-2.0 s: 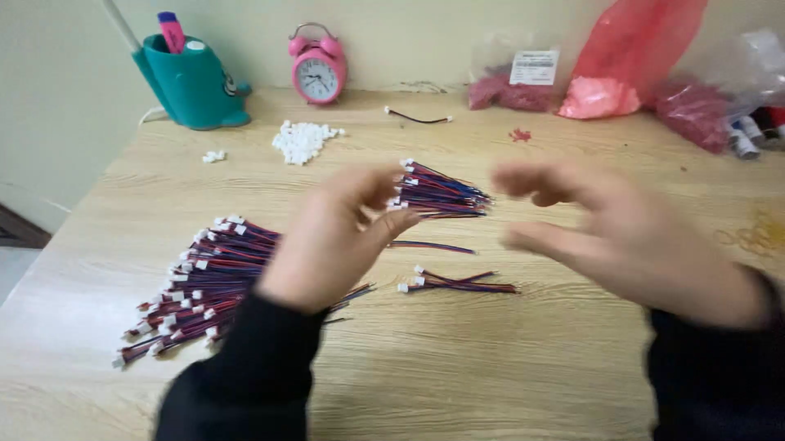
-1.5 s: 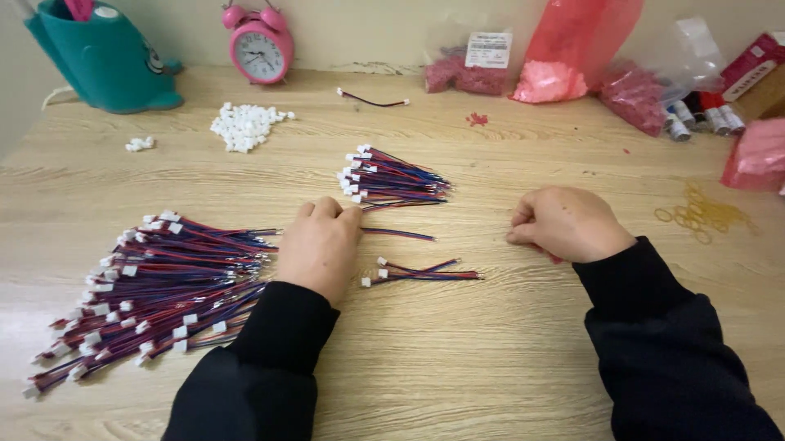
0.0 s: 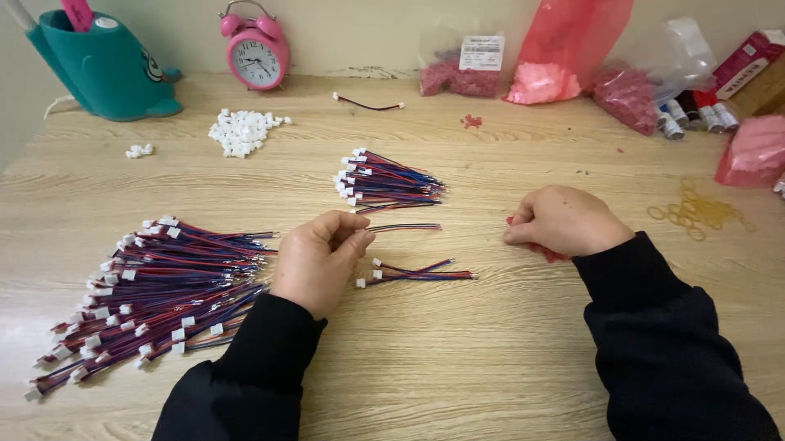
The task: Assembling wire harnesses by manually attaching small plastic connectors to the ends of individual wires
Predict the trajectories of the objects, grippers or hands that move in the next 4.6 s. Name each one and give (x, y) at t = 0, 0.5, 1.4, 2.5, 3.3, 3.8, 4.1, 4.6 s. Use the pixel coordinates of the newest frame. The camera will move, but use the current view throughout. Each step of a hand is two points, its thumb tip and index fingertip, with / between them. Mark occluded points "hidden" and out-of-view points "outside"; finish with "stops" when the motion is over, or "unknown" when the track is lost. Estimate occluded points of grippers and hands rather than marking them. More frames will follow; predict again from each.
red-blue-black wire harness with white plug: (395, 227) (394, 225) (393, 225) (364, 219) (384, 219) (408, 264) stops
small red plastic clip: (509, 220) (510, 221) (482, 230) hidden (393, 191) hidden hidden hidden
left hand: (366, 236)/(367, 224) (360, 231)/(363, 220) (356, 230)/(363, 220) (356, 220)/(355, 207) (356, 220)/(352, 206) (337, 218)/(341, 205) (356, 215)/(351, 208) (371, 220)/(362, 208)
right hand: (507, 237)/(521, 244) (515, 240)/(519, 234) (482, 236)/(486, 232) (372, 222)/(367, 214) (399, 198)/(391, 186) (397, 237)/(392, 228) (403, 240)/(396, 231) (385, 220)/(379, 215)

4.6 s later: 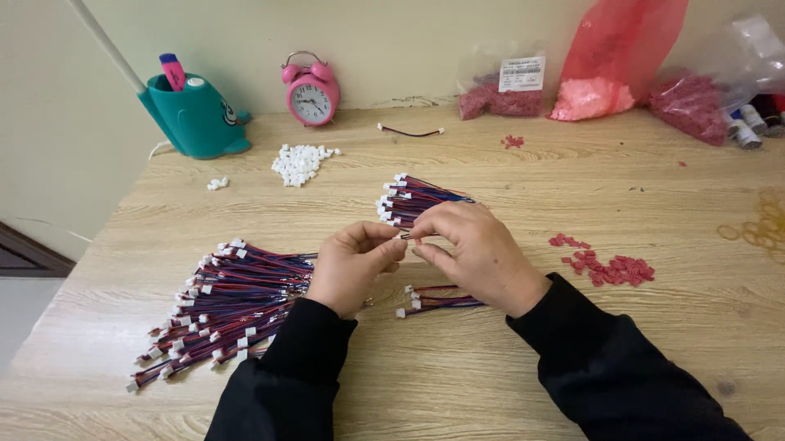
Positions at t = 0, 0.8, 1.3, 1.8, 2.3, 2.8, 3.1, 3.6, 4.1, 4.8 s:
red-blue-black wire harness with white plug: (412, 238) (420, 245) (428, 246) (429, 244) (430, 241) (428, 242) (427, 242) (426, 242) (426, 243) (419, 248)
left hand: (406, 244)/(398, 233) (406, 244)/(399, 232) (407, 247)/(402, 232) (401, 245)/(397, 224) (399, 242)/(395, 220) (397, 242)/(393, 220) (398, 240)/(394, 218) (398, 242)/(396, 219) stops

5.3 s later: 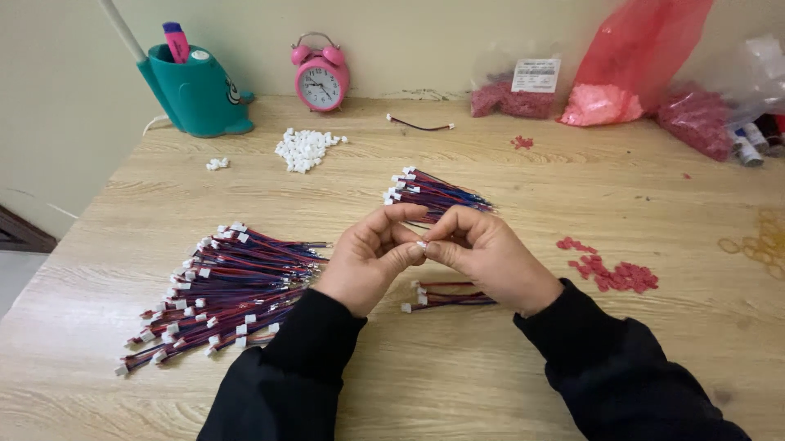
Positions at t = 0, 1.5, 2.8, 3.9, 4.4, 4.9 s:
red-blue-black wire harness with white plug: (434, 244) (460, 294) (460, 294) hidden hidden hidden
red-blue-black wire harness with white plug: hidden (438, 226) (433, 248) (429, 243) (450, 245) (451, 247)
small red plastic clip: hidden hidden (531, 233) hidden (437, 244) (436, 247)
left hand: (426, 248)/(424, 209) (402, 223)/(407, 214) (401, 237)/(399, 223) (425, 244)/(415, 224) (427, 242)/(423, 226) (427, 244)/(421, 228)
right hand: (420, 245)/(423, 235) (542, 206)/(531, 201) (530, 245)/(540, 244) (426, 252)/(431, 244) stops

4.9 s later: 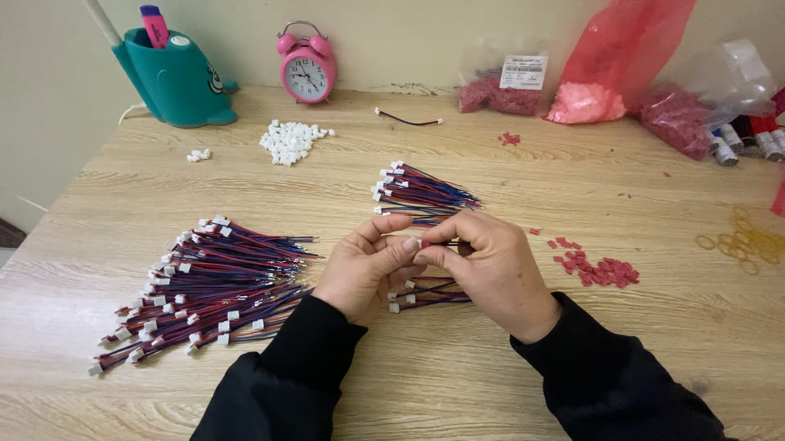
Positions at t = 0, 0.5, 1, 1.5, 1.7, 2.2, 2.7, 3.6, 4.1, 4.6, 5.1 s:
red-blue-black wire harness with white plug: (439, 244) (442, 248) (438, 247) (430, 250) (433, 252) (472, 319) stops
red-blue-black wire harness with white plug: hidden hidden hidden hidden hidden (426, 224) (433, 226) (425, 228) (422, 231) (424, 232) (444, 240)
small red plastic clip: hidden hidden hidden hidden hidden hidden hidden hidden (434, 227) (432, 232) (423, 240)
left hand: (415, 241)/(409, 224) (418, 244)/(411, 228) (413, 240)/(408, 222) (416, 251)/(413, 221) (424, 255)/(422, 219) (364, 223)/(364, 205) (396, 233)/(395, 225) (390, 230)/(394, 219) (403, 233)/(408, 224) (412, 235)/(410, 221) (417, 239)/(417, 220)
right hand: (419, 249)/(422, 239) (419, 253)/(421, 244) (413, 251)/(414, 241) (419, 248)/(417, 243) (419, 251)/(418, 245) (473, 224)/(460, 226) (521, 229)/(521, 223) (504, 208)/(506, 203) (445, 231)/(437, 227) (437, 238)/(430, 224) (423, 243)/(421, 236)

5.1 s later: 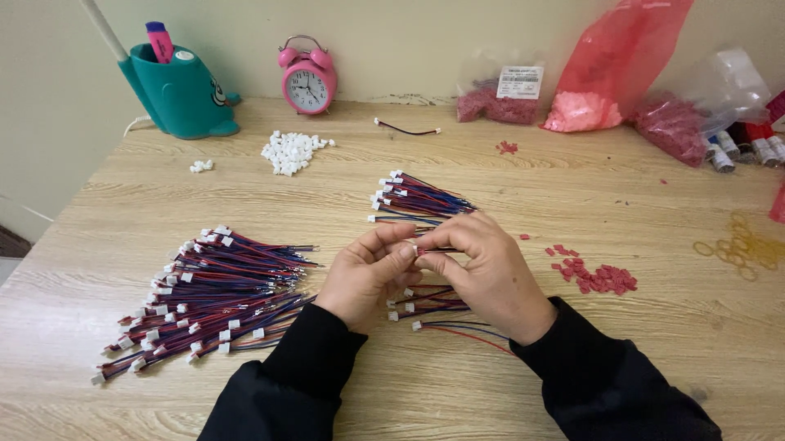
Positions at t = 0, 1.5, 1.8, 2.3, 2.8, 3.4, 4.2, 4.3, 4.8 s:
red-blue-black wire harness with white plug: (439, 250) (436, 259) (438, 258) (434, 258) (432, 257) (463, 325) stops
left hand: (413, 248)/(413, 229) (414, 261)/(414, 224) (417, 262)/(415, 223) (415, 267)/(408, 221) (412, 260)/(408, 220) (365, 239)/(368, 219) (394, 234)/(387, 229) stops
right hand: (418, 253)/(416, 245) (413, 266)/(411, 256) (417, 262)/(413, 254) (419, 260)/(418, 254) (418, 257)/(408, 249) (492, 232)/(483, 228) (520, 234)/(529, 234) (520, 230)/(529, 233) (485, 215)/(488, 203)

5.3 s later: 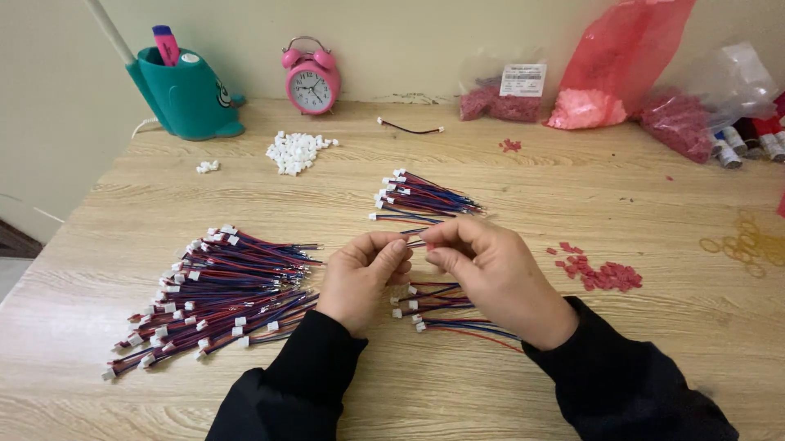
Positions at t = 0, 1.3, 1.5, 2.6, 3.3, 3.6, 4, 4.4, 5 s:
red-blue-black wire harness with white plug: (420, 243) (429, 258) (430, 261) (452, 277) (452, 277) (452, 277) (452, 277) hidden hidden
small red plastic clip: (428, 247) (418, 258) (420, 262) hidden hidden hidden hidden hidden hidden
small red plastic clip: hidden hidden hidden hidden hidden (481, 214) (436, 235) (428, 244) (425, 243)
left hand: (402, 245)/(406, 240) (410, 250)/(406, 233) (413, 257)/(409, 234) (387, 247)/(384, 238) (395, 234)/(398, 226) (400, 238)/(406, 231) (407, 246)/(413, 234) (408, 242)/(411, 233) (417, 246)/(414, 230)
right hand: (429, 253)/(422, 240) (418, 262)/(410, 256) (423, 264)/(414, 258) (493, 226)/(485, 220) (547, 235)/(554, 243) (496, 224)/(485, 215) (440, 238)/(432, 234) (429, 254)/(424, 237) (426, 243)/(426, 238)

